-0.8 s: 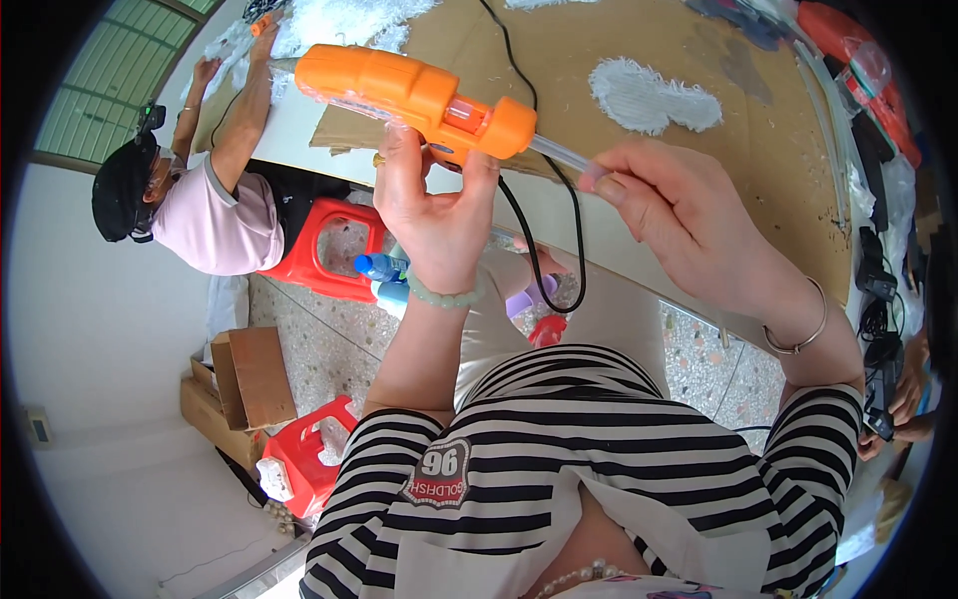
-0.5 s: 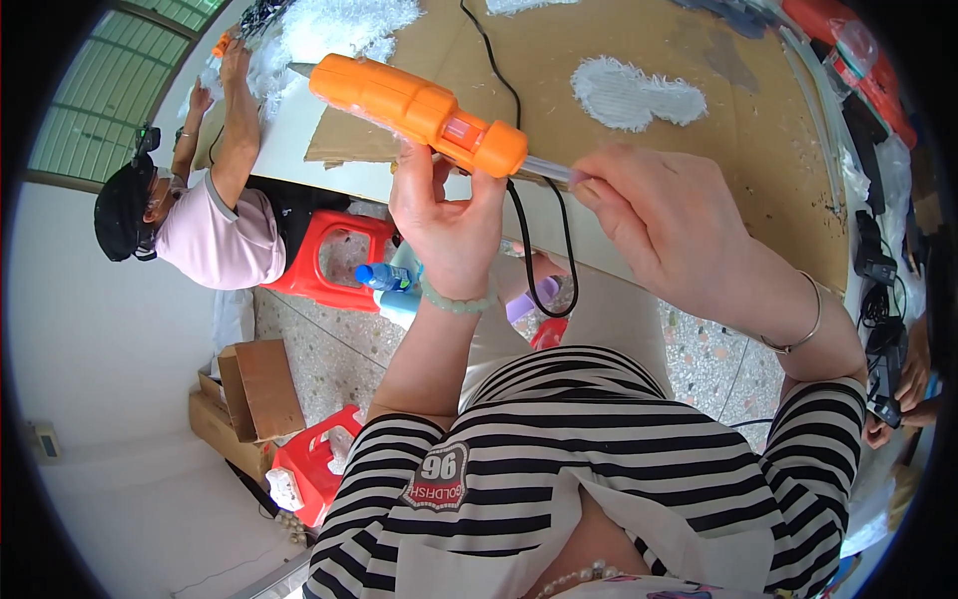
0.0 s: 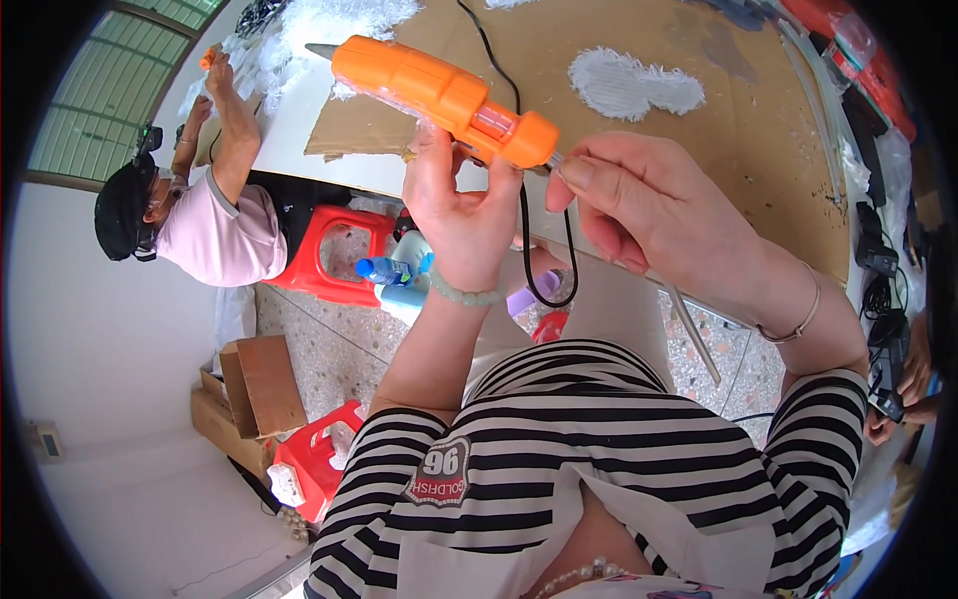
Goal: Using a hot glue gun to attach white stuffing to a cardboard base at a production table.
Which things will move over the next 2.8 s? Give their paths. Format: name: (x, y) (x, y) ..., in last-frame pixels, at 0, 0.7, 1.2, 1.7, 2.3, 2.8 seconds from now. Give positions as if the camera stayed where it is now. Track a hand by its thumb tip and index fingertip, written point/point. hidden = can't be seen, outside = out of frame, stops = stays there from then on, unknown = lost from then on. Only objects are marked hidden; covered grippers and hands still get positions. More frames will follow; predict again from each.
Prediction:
orange hot glue gun: (452, 103) (458, 104) (578, 70) (713, 40) (727, 84) (752, 83)
long translucent glue stick: (677, 304) (656, 294) (723, 254) (850, 147) (838, 193) (844, 183)
left hand: (514, 144)/(457, 102) (519, 145)/(474, 107) (591, 142)/(502, 53) (545, 113)/(536, 77) (545, 88)/(569, 60) (579, 202)/(601, 185)
right hand: (564, 160)/(560, 214) (564, 181)/(576, 235) (570, 151)/(549, 113) (694, 2)/outside (753, 112)/(698, 106) (757, 93)/(698, 74)

